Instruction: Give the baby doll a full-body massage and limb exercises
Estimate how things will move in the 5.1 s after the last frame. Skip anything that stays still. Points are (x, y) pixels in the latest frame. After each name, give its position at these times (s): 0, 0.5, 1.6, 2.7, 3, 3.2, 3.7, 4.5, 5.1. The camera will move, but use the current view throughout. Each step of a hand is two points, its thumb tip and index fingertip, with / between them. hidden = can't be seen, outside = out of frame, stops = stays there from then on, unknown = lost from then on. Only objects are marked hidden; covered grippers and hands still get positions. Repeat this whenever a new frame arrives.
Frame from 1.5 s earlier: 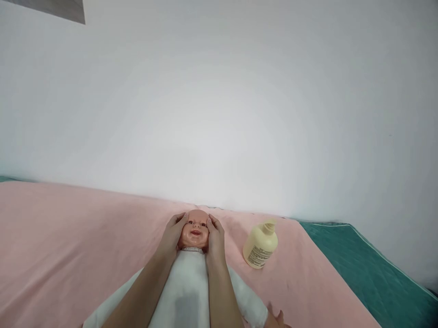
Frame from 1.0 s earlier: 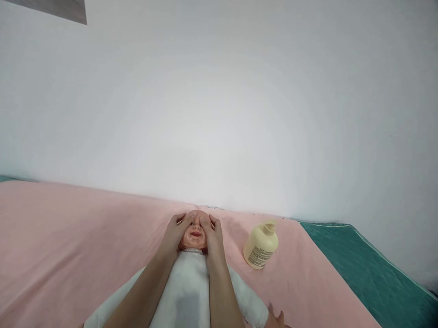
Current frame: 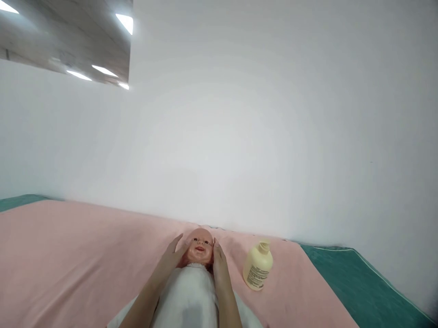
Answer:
baby doll in white outfit: (192, 306) (189, 308) (187, 319) (189, 317) stops
left hand: (189, 237)/(184, 233) (194, 256)/(188, 239) (188, 247)/(185, 235) (190, 248)/(185, 235) (193, 253)/(186, 234) (190, 251)/(185, 234) (189, 247)/(185, 235) (188, 248)/(185, 235) (193, 254)/(185, 235)
right hand: (216, 238)/(209, 234) (201, 258)/(213, 240) (203, 256)/(214, 241) (206, 253)/(213, 242) (200, 255)/(214, 243) (204, 254)/(215, 242) (205, 252)/(214, 242) (210, 251)/(214, 241) (201, 256)/(213, 242)

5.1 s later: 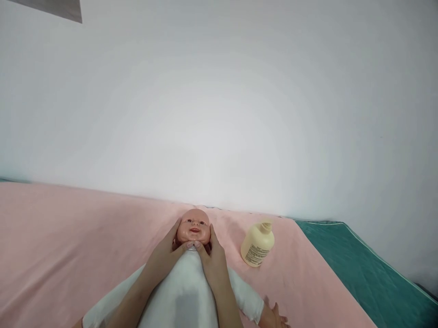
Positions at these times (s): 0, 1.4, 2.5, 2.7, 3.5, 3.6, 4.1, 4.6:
baby doll in white outfit: (186, 299) (187, 290) (185, 296) (185, 297) (185, 297) (186, 297) (187, 293) (191, 277)
left hand: (189, 237)/(179, 217) (185, 236)/(178, 220) (188, 238)/(179, 219) (186, 236)/(179, 218) (178, 229)/(178, 219) (178, 229)/(179, 219) (178, 228)/(180, 218) (175, 225)/(169, 211)
right hand: (198, 239)/(211, 223) (202, 237)/(210, 223) (198, 238)/(211, 223) (200, 238)/(211, 223) (211, 230)/(210, 223) (211, 230)/(210, 223) (210, 230)/(212, 224) (278, 233)/(265, 219)

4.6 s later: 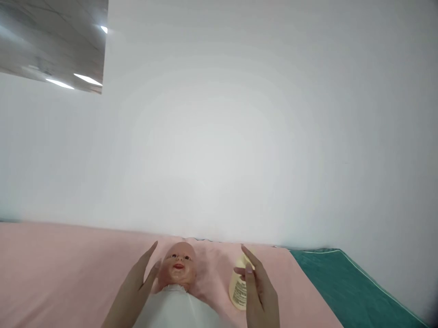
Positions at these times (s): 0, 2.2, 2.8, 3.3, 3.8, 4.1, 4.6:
baby doll in white outfit: (174, 313) (174, 313) outside outside outside outside outside
left hand: (157, 260)/(153, 245) outside/(179, 275) (131, 302)/(146, 273) outside outside/(163, 297) (132, 315)/(142, 295) (131, 314)/(138, 299)
right hand: (248, 261)/(242, 248) (177, 304)/(153, 268) outside outside/(183, 298) outside/(191, 301) outside outside/(168, 297)

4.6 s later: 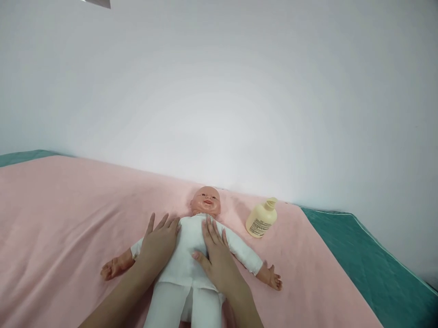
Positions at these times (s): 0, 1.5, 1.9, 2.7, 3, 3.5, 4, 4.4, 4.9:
left hand: (177, 226)/(180, 219) (174, 228)/(180, 221) (177, 225)/(182, 216) (203, 245)/(207, 226) (183, 226)/(186, 216) (174, 231)/(183, 218) (183, 228)/(193, 218) (214, 289)/(227, 273) (186, 230)/(191, 217)
right hand: (194, 247)/(204, 221) (167, 318)/(164, 260) (197, 248)/(206, 221) (210, 281)/(222, 228) (209, 277)/(220, 227) (183, 273)/(181, 241) (204, 262)/(217, 226) (211, 291)/(222, 229) (186, 292)/(196, 237)

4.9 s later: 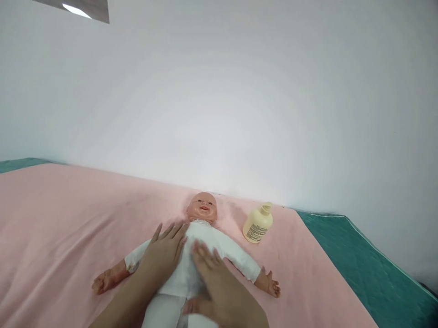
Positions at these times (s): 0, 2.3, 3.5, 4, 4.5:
baby doll in white outfit: (194, 261) (195, 269) (192, 273) (193, 268) (193, 269)
left hand: (182, 237)/(188, 224) (124, 226)/(129, 227) (187, 273)/(195, 253) (127, 225)/(129, 229) (132, 223)/(134, 219)
right hand: (182, 303)/(193, 245) (263, 240)/(267, 232) (210, 274)/(203, 263) (267, 248)/(265, 242) (263, 248)/(268, 240)

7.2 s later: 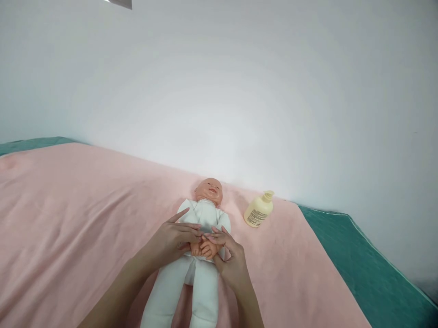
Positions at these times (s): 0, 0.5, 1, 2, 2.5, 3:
left hand: (191, 239)/(201, 243) (152, 200)/(150, 198) (149, 200)/(149, 201) (189, 236)/(196, 241) (157, 201)/(152, 198) unknown
right hand: (212, 250)/(208, 241) (259, 229)/(261, 223) (262, 231)/(260, 227) (213, 245)/(204, 235) (258, 229)/(264, 222) (261, 232)/(263, 225)

